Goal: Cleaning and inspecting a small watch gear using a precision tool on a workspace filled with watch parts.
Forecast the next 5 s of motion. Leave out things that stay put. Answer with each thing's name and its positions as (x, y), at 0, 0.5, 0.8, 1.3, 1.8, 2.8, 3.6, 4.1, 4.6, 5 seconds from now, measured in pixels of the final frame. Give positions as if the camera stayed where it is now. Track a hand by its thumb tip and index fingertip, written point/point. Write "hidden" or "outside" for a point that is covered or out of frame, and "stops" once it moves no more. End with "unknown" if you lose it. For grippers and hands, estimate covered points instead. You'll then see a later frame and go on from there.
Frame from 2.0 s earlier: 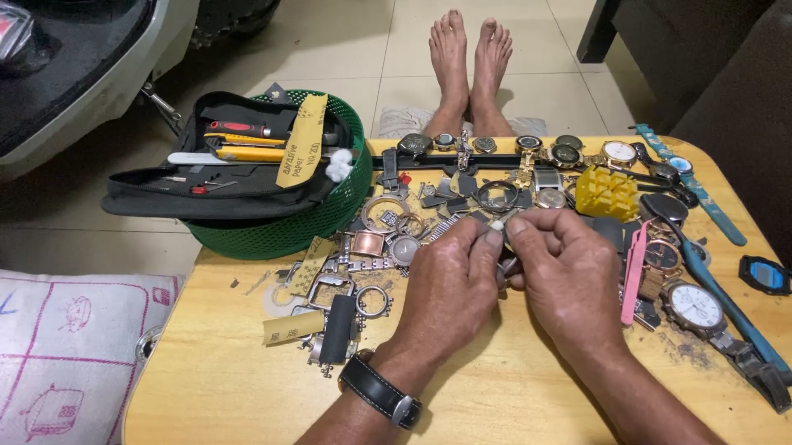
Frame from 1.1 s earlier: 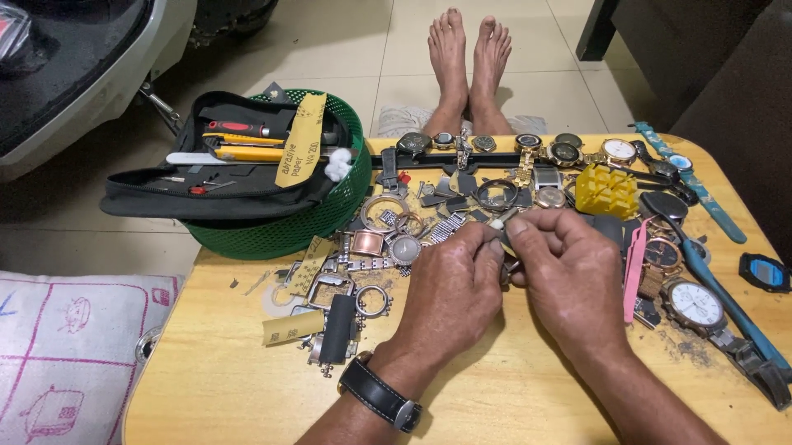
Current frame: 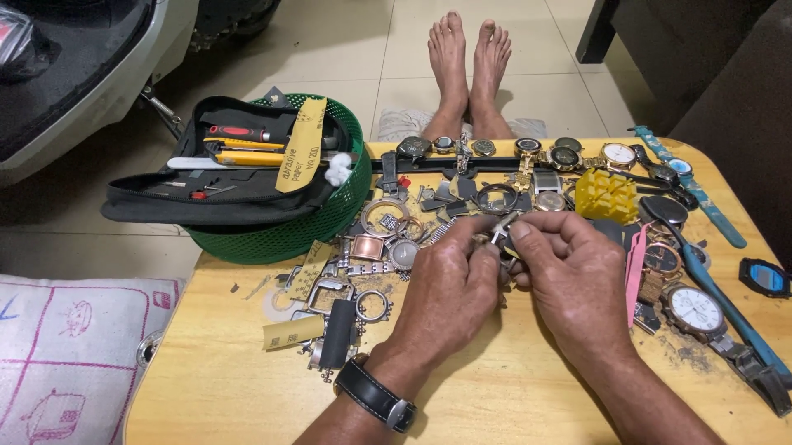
small folded sandpaper piece: (510, 240) (508, 241) (505, 243) (510, 233) (506, 243) (498, 250) (496, 248) (506, 234) (497, 229) (499, 223)
right hand: (522, 232)/(524, 224) (523, 230)/(521, 223) (521, 232)/(518, 225) (523, 225)/(523, 217) (524, 229)/(526, 219) (510, 236)/(519, 218) (509, 233)/(502, 230) (517, 226)/(519, 212) (510, 229)/(513, 222) (512, 223)/(520, 225)

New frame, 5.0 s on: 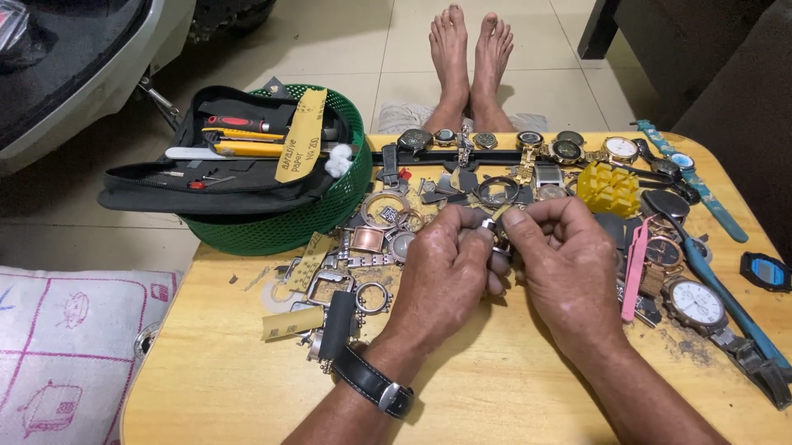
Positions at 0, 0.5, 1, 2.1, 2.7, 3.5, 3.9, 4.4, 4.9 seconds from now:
rectangular silver watch case: (495, 234) (503, 238) (501, 243) stops
left hand: (479, 236)/(495, 226) (484, 238)/(501, 230) (479, 237)/(498, 233) (484, 236)/(498, 238) (492, 243)/(495, 247) stops
right hand: (514, 216)/(522, 218) (522, 212)/(529, 214) (523, 216)/(531, 206) (527, 219)/(530, 203) (519, 226)/(525, 204) (513, 226)/(519, 204) (512, 240)/(523, 206) (514, 231)/(523, 206) (516, 233)/(521, 207)

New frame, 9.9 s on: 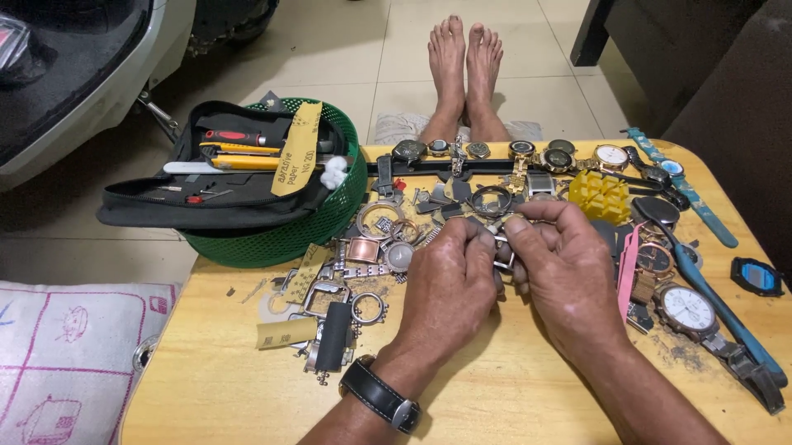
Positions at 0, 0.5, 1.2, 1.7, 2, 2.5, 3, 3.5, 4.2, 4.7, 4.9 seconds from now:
right hand: (515, 230)/(519, 208) (512, 235)/(520, 221) (508, 236)/(514, 211) (509, 229)/(518, 211) (508, 228)/(508, 213) (509, 234)/(519, 206) (509, 234)/(519, 207) (508, 244)/(518, 205) (511, 232)/(519, 208) (512, 229)/(520, 206) (505, 247)/(514, 206)

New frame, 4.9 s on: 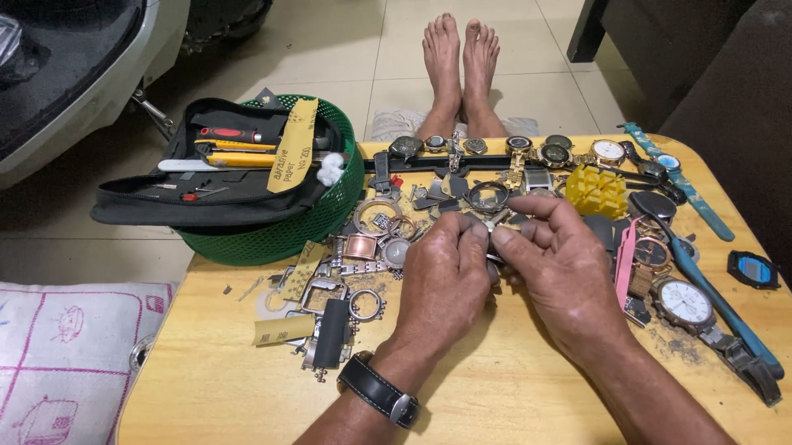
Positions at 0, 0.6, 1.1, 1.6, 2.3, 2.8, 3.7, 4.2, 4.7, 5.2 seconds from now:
right hand: (502, 244)/(511, 203) (505, 238)/(512, 202) (505, 242)/(513, 201) (509, 229)/(516, 205) (503, 235)/(512, 205) (513, 228)/(518, 203) (513, 228)/(522, 211) (509, 229)/(513, 207) stops

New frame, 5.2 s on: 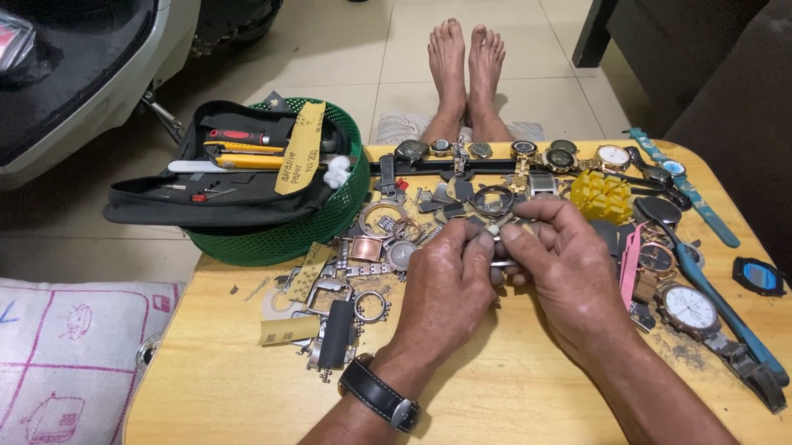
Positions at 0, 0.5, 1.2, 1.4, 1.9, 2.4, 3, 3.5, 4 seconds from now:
rectangular silver watch case: (501, 251) (503, 252) (486, 242) (488, 242) (493, 246) (481, 239) (487, 243) stops
small folded sandpaper piece: (501, 224) (499, 226) (483, 224) (483, 221) (490, 222) (498, 225) (481, 225) (486, 221) (486, 220)
left hand: (490, 249)/(496, 250) (491, 248)/(497, 253) (475, 238)/(481, 238) (475, 238)/(482, 244) (479, 241)/(486, 246) (467, 235)/(473, 237) (476, 237)/(485, 241) stops
right hand: (512, 236)/(516, 208) (510, 233)/(511, 212) (491, 230)/(489, 216) (494, 220)/(496, 211) (501, 226)/(499, 213) (506, 225)/(507, 207) (492, 231)/(489, 222) (498, 225)/(497, 211) (500, 224)/(503, 207)

